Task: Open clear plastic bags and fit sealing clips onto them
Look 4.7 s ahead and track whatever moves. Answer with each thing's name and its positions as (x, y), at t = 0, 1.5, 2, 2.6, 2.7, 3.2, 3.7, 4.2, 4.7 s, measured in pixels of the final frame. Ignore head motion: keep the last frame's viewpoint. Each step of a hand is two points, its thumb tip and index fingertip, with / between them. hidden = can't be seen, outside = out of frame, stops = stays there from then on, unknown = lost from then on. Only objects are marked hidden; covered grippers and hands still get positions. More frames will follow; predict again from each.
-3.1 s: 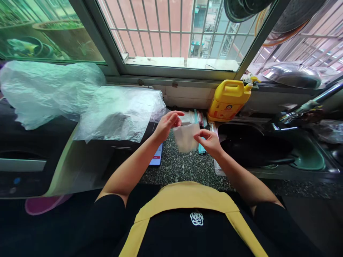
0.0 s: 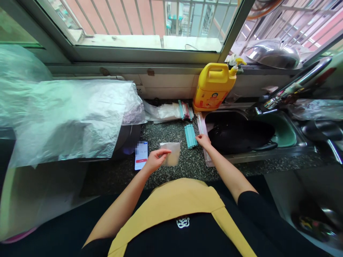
small clear plastic bag: (171, 153) (170, 154) (167, 158) (171, 161) (174, 161) (184, 164) (180, 165) (169, 165) (165, 160)
teal sealing clip: hidden (176, 149) (173, 153) (177, 155) (180, 155) (187, 155) (183, 155) (174, 154) (169, 150)
left hand: (167, 155)/(171, 153) (166, 154)/(171, 152) (164, 157)/(168, 154) (166, 150)/(171, 157) (168, 149)/(173, 157) (176, 152)/(180, 158) (172, 153)/(177, 159) (162, 150)/(167, 157) (157, 145)/(163, 152)
right hand: (196, 138)/(196, 138) (182, 152)/(182, 152) (183, 156)/(181, 155) (187, 157)/(184, 155) (189, 157)/(185, 155) (195, 154)/(193, 153) (193, 156)/(190, 155) (184, 156)/(181, 155) (177, 151)/(176, 150)

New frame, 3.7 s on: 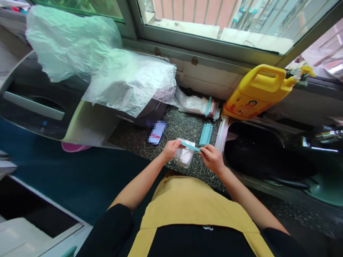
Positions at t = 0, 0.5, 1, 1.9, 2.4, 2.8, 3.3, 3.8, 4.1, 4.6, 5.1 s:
small clear plastic bag: (185, 154) (176, 150) (174, 144) (176, 142) (177, 141) (178, 141) (176, 140) (177, 140) (176, 139) stops
teal sealing clip: (192, 147) (183, 143) (181, 137) (183, 135) (184, 134) (186, 135) (185, 133) (187, 134) (190, 135) (195, 136) (202, 137)
left hand: (183, 140)/(185, 148) (176, 134)/(177, 143) (173, 129)/(175, 137) (176, 127)/(177, 135) (176, 125)/(178, 133) (177, 126)/(179, 133) (176, 124)/(177, 132) (176, 125)/(178, 133) (175, 124)/(176, 132) stops
right hand: (200, 152)/(198, 151) (192, 148)/(190, 147) (188, 141)/(187, 140) (191, 139)/(189, 138) (192, 139)/(190, 137) (194, 140)/(191, 137) (193, 139)/(190, 135) (195, 139)/(193, 136) (197, 139)/(195, 135) (201, 139)/(199, 137) (204, 139)/(204, 137)

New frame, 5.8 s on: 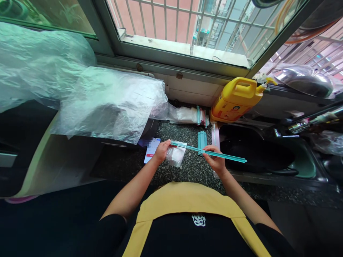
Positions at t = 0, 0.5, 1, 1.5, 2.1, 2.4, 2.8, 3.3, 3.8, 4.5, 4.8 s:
small clear plastic bag: (176, 154) (177, 153) (178, 150) (186, 148) stops
teal sealing clip: (206, 152) (206, 153) (210, 149) (206, 146) (202, 145) stops
left hand: (172, 139)/(175, 147) (173, 138)/(175, 147) (177, 144)/(177, 146) (180, 150)/(185, 149) (184, 151)/(188, 152) (172, 152)/(174, 147) (172, 144)/(172, 142) (185, 143)/(183, 143) (183, 139)/(180, 140) stops
right hand: (204, 153)/(205, 152) (202, 153)/(202, 152) (206, 149)/(207, 147) (201, 146)/(202, 145) (196, 145)/(197, 144) (197, 144)/(198, 143) (198, 143)/(199, 142) (198, 144)/(200, 143) (198, 145)/(199, 144) (199, 148)/(201, 143) (201, 148)/(205, 144)

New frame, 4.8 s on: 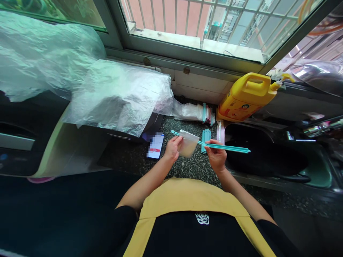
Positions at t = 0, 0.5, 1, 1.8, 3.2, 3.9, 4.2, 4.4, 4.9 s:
teal sealing clip: (206, 144) (205, 145) (200, 144) (193, 145) (190, 141) stops
right hand: (205, 146)/(208, 142) (205, 147)/(204, 145) (202, 147)/(204, 147) (199, 151)/(198, 150) (200, 147)/(198, 145) stops

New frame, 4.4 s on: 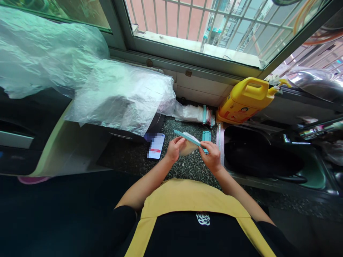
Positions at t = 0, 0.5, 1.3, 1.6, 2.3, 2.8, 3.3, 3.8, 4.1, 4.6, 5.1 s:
right hand: (200, 146)/(198, 145) (200, 147)/(198, 145) (195, 145)/(195, 142) (190, 146)/(191, 147) (188, 150)/(191, 152) (189, 151)/(192, 154) (189, 151)/(192, 154) (189, 151)/(192, 155) (190, 151)/(193, 155) (191, 148)/(192, 150) (197, 140)/(197, 143)

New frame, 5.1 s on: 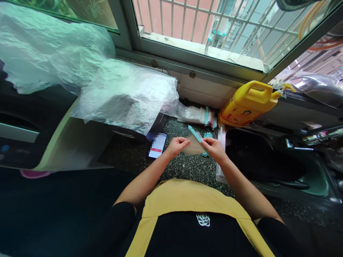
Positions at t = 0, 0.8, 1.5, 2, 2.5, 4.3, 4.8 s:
small clear plastic bag: (194, 145) (203, 135) (199, 132) (198, 134) (194, 132) (198, 110) (194, 105)
teal sealing clip: (198, 138) (201, 130) (197, 123) (197, 131) (193, 131) (203, 116) (204, 115)
left hand: (192, 141)/(189, 145) (191, 123)/(186, 126) (184, 115)/(179, 120) (189, 124)/(186, 125) (176, 142)/(174, 139) (192, 112)/(191, 112) (208, 112)/(207, 115)
right hand: (199, 141)/(199, 144) (207, 139)/(202, 135) (196, 143)/(196, 145) (199, 135)/(199, 132) (197, 137)/(195, 137) (202, 117)/(201, 119) (190, 99)/(189, 103)

